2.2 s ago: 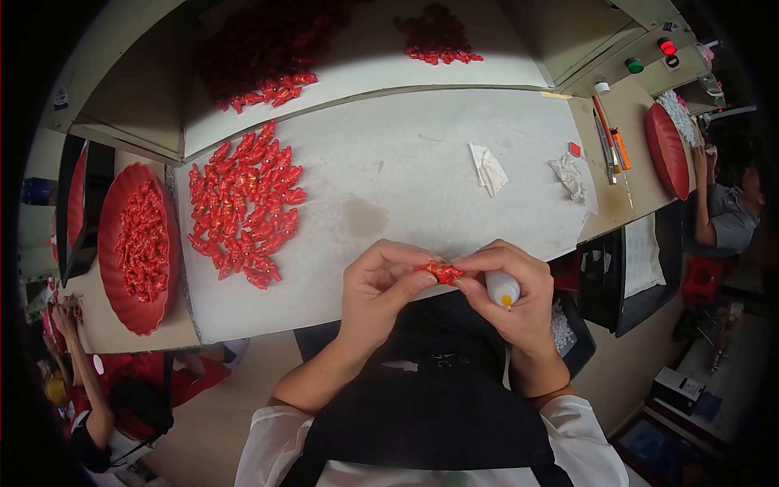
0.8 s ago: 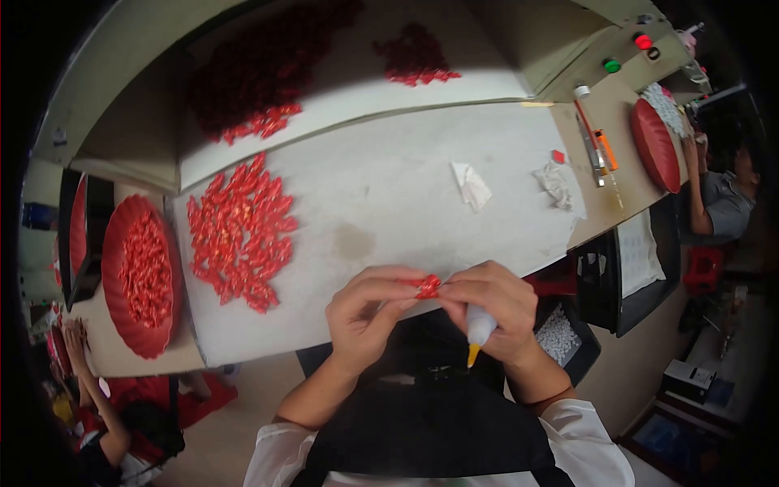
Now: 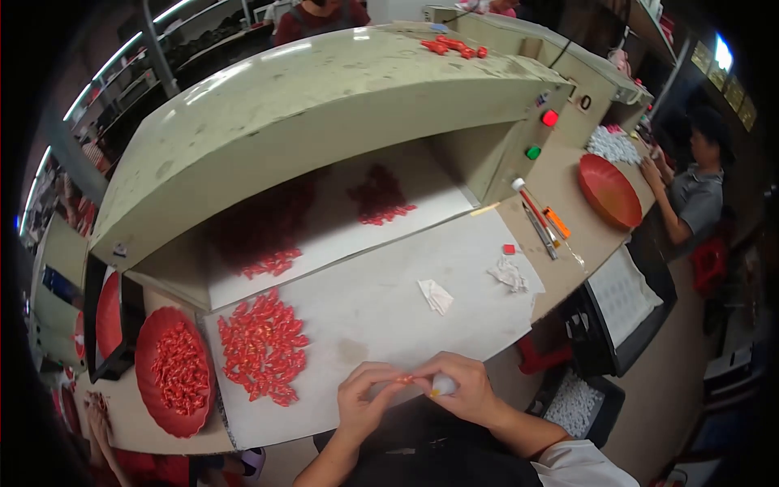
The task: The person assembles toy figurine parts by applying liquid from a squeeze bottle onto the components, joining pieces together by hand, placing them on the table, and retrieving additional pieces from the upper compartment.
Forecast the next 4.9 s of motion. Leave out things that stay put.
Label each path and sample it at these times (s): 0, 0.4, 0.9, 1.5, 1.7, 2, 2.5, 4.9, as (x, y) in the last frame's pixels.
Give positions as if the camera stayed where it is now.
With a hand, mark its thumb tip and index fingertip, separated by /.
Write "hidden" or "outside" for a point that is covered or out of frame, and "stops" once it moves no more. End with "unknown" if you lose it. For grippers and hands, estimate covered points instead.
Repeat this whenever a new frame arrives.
white squeeze bottle with yellow nozzle: (443, 385) (463, 367) (460, 362) (448, 364) (443, 368) (445, 362) (445, 369) (473, 340)
red toy figurine with gold markings: (404, 380) (343, 366) (312, 371) (308, 373) stops
left hand: (392, 388)/(390, 377) (342, 378)/(339, 371) (312, 378)/(305, 364) (328, 149)/(327, 136) (320, 147)/(315, 135) (319, 154)/(310, 144) (324, 149)/(318, 138) unknown
right hand: (418, 395)/(414, 383) (436, 366)/(434, 354) (435, 359)/(434, 349) (425, 364)/(425, 355) (426, 367)/(422, 357) (422, 359)/(423, 352) (422, 366)/(423, 359) (448, 336)/(448, 333)

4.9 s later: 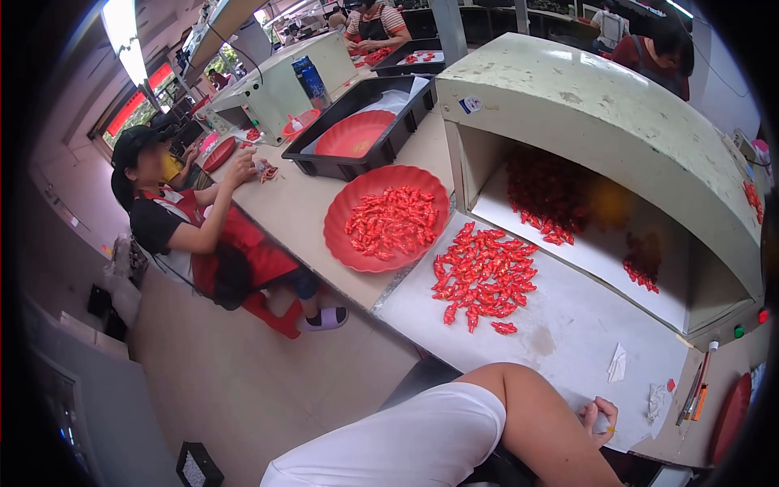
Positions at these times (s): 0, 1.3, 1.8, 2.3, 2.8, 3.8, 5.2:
white squeeze bottle with yellow nozzle: (600, 425) (589, 427) (584, 426) (585, 413) (580, 416) (579, 417) (604, 415)
red toy figurine body piece: hidden hidden hidden hidden (595, 247) (582, 317) (569, 364)
right hand: (594, 405)/(596, 403) (579, 408)/(583, 406) (574, 408)/(579, 406) (580, 397)/(584, 393) (574, 399)/(578, 394) (573, 399)/(577, 396) (595, 411)/(615, 390)

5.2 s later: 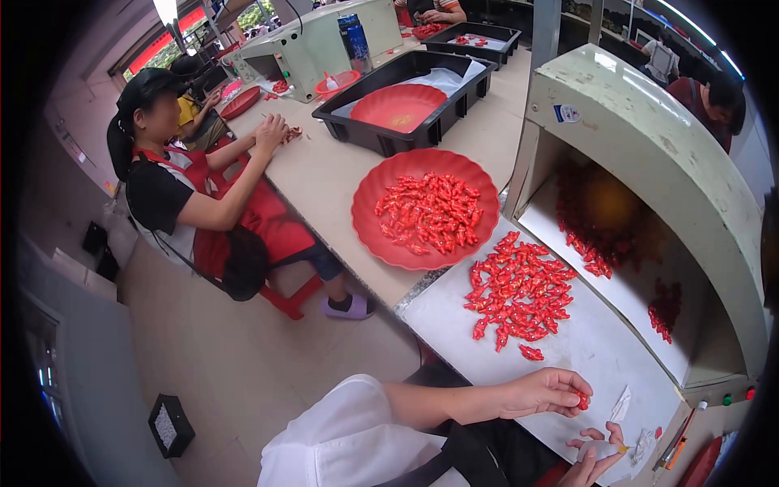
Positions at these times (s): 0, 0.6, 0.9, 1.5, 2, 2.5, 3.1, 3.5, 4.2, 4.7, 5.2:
white squeeze bottle with yellow nozzle: (599, 452) (598, 453) (604, 470) (612, 465) (607, 471) (580, 476) (571, 474) stops
red toy figurine body piece: (582, 401) (569, 409) (567, 420) (580, 422) (570, 413) (559, 424) stops
left hand: (577, 400)/(588, 396) (563, 404)/(576, 397) (561, 412)/(574, 411) (576, 415)/(589, 415) (562, 404)/(575, 403) (555, 412)/(568, 413) stops
right hand: (592, 447)/(613, 429) (586, 457)/(613, 437) (592, 467)/(609, 465) (611, 473)/(625, 459) (603, 478)/(614, 470) (554, 476)/(590, 472) (540, 474)/(584, 468) stops

